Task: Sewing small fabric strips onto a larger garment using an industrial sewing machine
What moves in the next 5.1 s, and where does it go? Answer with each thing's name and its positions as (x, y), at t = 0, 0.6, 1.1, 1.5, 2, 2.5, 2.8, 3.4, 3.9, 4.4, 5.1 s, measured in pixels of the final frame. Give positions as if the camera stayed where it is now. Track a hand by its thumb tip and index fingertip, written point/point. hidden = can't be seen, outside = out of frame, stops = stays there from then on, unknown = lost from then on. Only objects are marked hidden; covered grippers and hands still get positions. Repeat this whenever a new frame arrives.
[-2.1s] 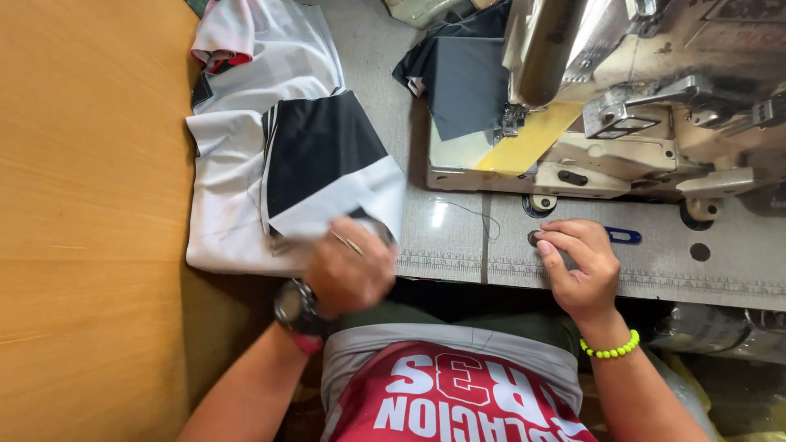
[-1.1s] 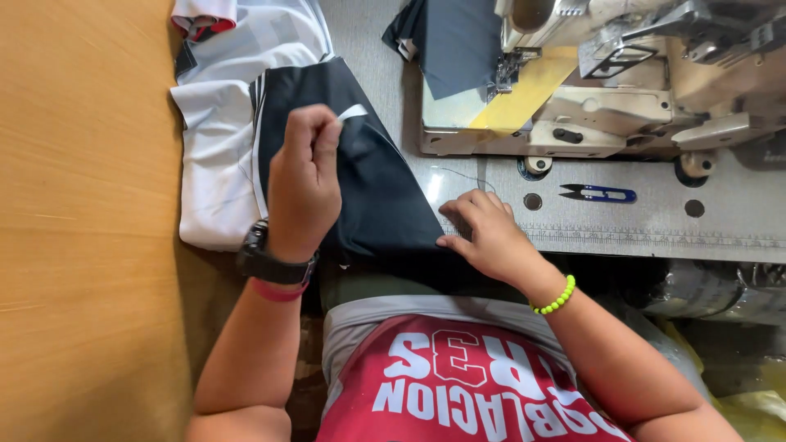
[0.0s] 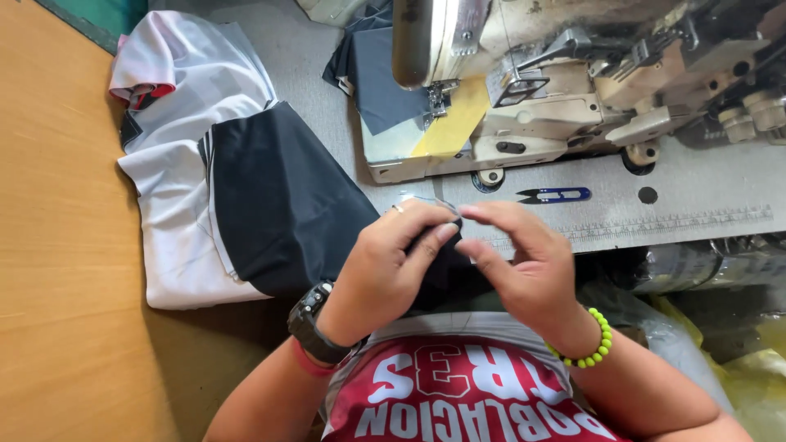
black fabric panel with white underside: (445, 273) (430, 266) (419, 216) (428, 218) (433, 215) (431, 210) (434, 206) (400, 185) (346, 176) (412, 247) (590, 254)
left hand: (445, 230)/(455, 225) (436, 223)/(436, 222) (439, 121)/(434, 117) (433, 141)/(433, 131) (436, 145)/(437, 122) (438, 141)/(428, 114) (435, 132)/(424, 110) (378, 264)/(384, 255) (180, 192)/(186, 173) (380, 266)/(394, 219) (427, 224)/(457, 217)
right hand: (469, 236)/(473, 216) (443, 257)/(447, 253) (446, 169)/(449, 154) (437, 165)/(441, 136) (437, 162)/(445, 130) (441, 160)/(447, 127) (446, 150)/(447, 123) (453, 180)/(438, 174) (430, 187)/(416, 182) (435, 192)/(465, 127) (492, 181)/(494, 195)

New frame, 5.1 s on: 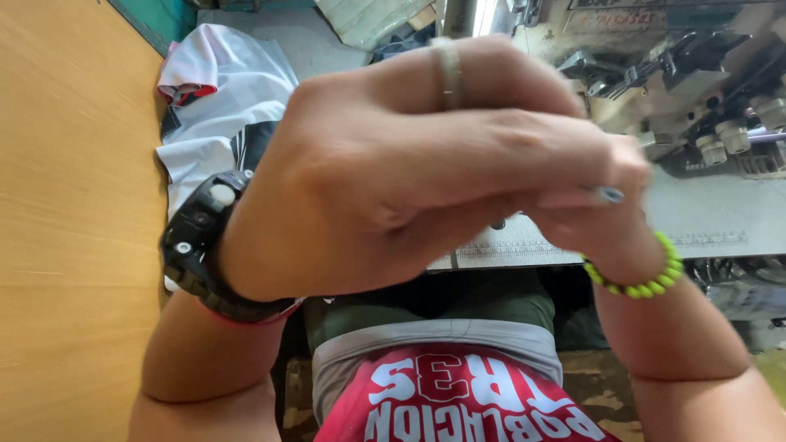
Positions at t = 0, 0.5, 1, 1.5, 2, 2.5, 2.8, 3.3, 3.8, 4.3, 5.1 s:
black fabric panel with white underside: (608, 195) (640, 147) (448, 206) (450, 180) (435, 149) (425, 126) (421, 109) (438, 105) (446, 148) (428, 126) (411, 86)
black fabric panel with white underside: (299, 177) (299, 177) (299, 177) (299, 177) (299, 177) (299, 177) (299, 177) (299, 177) (299, 177) (299, 177) (342, 195)
left hand: (520, 122)/(540, 118) (518, 179)/(518, 209) (455, 157)/(455, 165) (437, 123)/(440, 88) (441, 79)/(439, 42) (430, 43)/(411, 3) (456, 182)/(459, 161) (440, 176)/(453, 164) (431, 119)/(447, 95) (448, 74)/(444, 39) (315, 94)/(307, 100)
right hand: (521, 164)/(520, 177) (544, 183)/(541, 175) (470, 306)/(446, 302) (488, 279)/(460, 275) (475, 204)/(452, 204) (465, 142)/(455, 140) (471, 137)/(462, 129) (471, 175)/(467, 165) (470, 220)/(462, 220) (466, 158)/(460, 162) (512, 196)/(509, 185)

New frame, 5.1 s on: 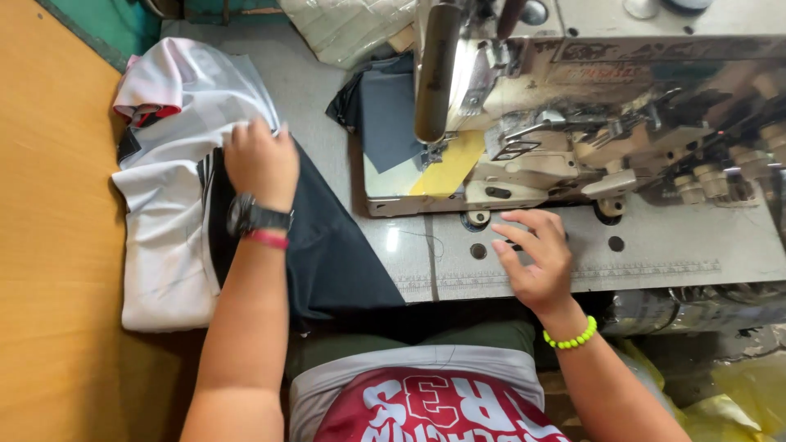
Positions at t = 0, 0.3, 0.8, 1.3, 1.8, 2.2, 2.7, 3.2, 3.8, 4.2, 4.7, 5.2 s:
black fabric panel with white underside: (317, 233) (301, 240) (296, 279) (471, 374) (434, 363) (477, 346) (437, 346) (426, 323) (414, 255) (425, 249) (429, 246) (424, 243)
left hand: (289, 117)/(281, 124) (268, 140)/(260, 149) (275, 176)/(269, 181) (488, 408)/(476, 370) (462, 294)/(454, 291) (458, 317)/(456, 298) (449, 308)/(455, 300) (450, 286)/(449, 283) (437, 169)/(437, 166) (438, 183)/(433, 177) (436, 178)/(430, 161) (437, 174)/(424, 155)
right hand: (496, 238)/(493, 226) (451, 249)/(447, 237) (390, 254)/(386, 217) (534, 363)/(517, 347) (451, 292)/(454, 284) (481, 301)/(487, 289) (466, 308)/(471, 281) (449, 293)/(451, 274) (440, 215)/(450, 207) (431, 206)/(440, 179) (433, 198)/(442, 170) (437, 194)/(447, 167)

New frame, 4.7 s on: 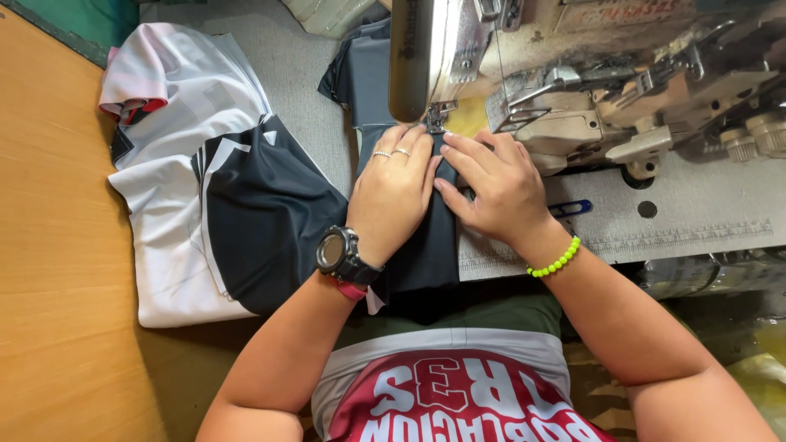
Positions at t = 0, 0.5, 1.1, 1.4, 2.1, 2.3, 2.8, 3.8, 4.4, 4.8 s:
black fabric panel with white underside: (430, 233) (425, 229) (405, 202) (389, 195) (352, 400) hidden hidden (406, 288) (436, 241) (420, 195)
left hand: (437, 154)/(429, 136) (438, 150)/(423, 130) (425, 286)/(438, 286) (328, 276)/(339, 252) (406, 336)/(377, 312) (480, 349)/(411, 332) unknown
right hand: (435, 177)/(443, 146) (440, 172)/(449, 141) (457, 171)/(437, 158) (449, 203)/(434, 203) (430, 310)/(422, 236) (461, 301)/(514, 224) (586, 235)/(579, 201) outside/(470, 427) (485, 354)/(461, 360) (483, 291)/(452, 291)

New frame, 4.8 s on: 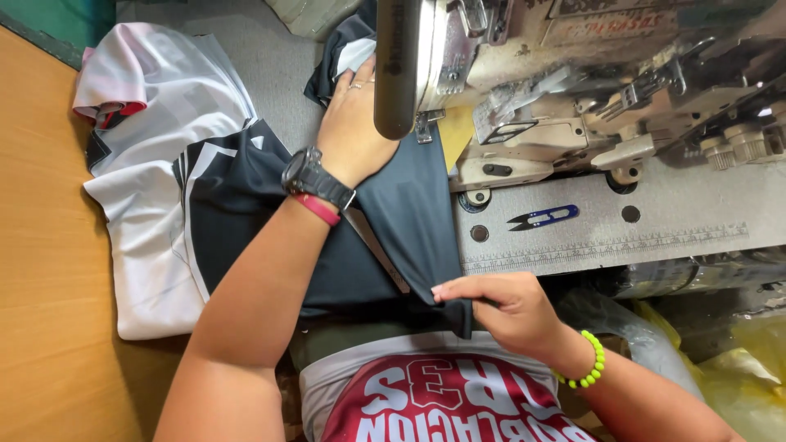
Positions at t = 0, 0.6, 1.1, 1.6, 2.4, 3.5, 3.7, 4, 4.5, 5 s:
black fabric panel with white underside: (411, 203) (390, 153) (368, 138) (376, 166) (391, 160) (361, 99) stops
black fabric panel with white underside: (252, 215) (252, 215) (252, 215) (252, 215) (252, 215) (252, 215) (289, 238) (288, 251) (309, 329) (454, 341)
left hand: (398, 110)/(411, 82) (406, 35)/(401, 4) (433, 208)/(414, 198) (402, 228)/(405, 218) (403, 82)/(413, 51) (263, 69)/(266, 62) (239, 145)/(240, 147) (238, 148)/(232, 147) (343, 238)/(339, 243) (451, 301)/(431, 294)
right hand: (475, 298)/(444, 299) (441, 206)/(427, 206) (434, 165)/(427, 156) (447, 206)/(439, 204) (435, 190)/(438, 194) (488, 192)/(485, 185) (486, 218)/(481, 217) (440, 242)/(437, 237) (384, 264)/(385, 198) (480, 263)/(478, 256)

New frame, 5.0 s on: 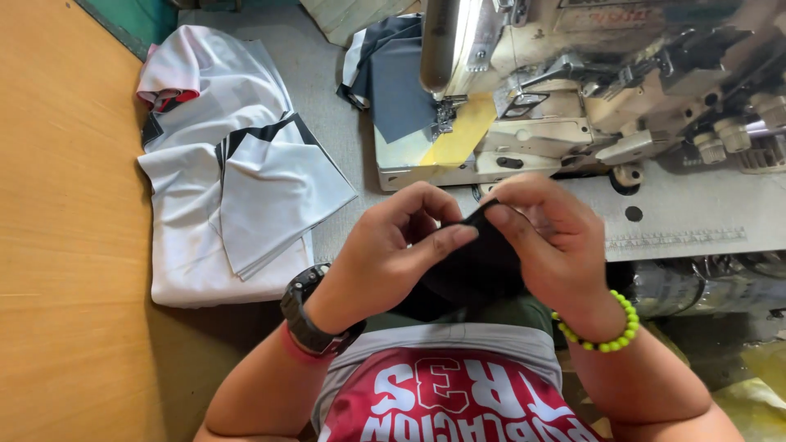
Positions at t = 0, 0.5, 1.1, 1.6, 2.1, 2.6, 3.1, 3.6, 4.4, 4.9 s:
black fabric panel with white underside: (473, 268) (446, 292) (420, 256) (417, 257) (418, 221) (433, 211) (439, 213) (428, 154) (364, 172) (403, 182)
left hand: (471, 237)/(454, 232) (462, 262)/(468, 227) (439, 220)/(446, 196) (442, 206)/(444, 205) (449, 141)/(449, 139) (443, 158)/(441, 146) (446, 149)/(436, 132) (463, 179)/(447, 164) (278, 204)/(278, 175) (407, 171)/(421, 149)
right hand: (496, 212)/(494, 207) (474, 265)/(479, 252) (447, 231)/(447, 225) (429, 253)/(427, 246) (450, 178)/(456, 166) (445, 173)/(450, 150) (449, 165)/(452, 142) (452, 156)/(452, 132) (444, 185)/(442, 182) (450, 181)/(448, 116)

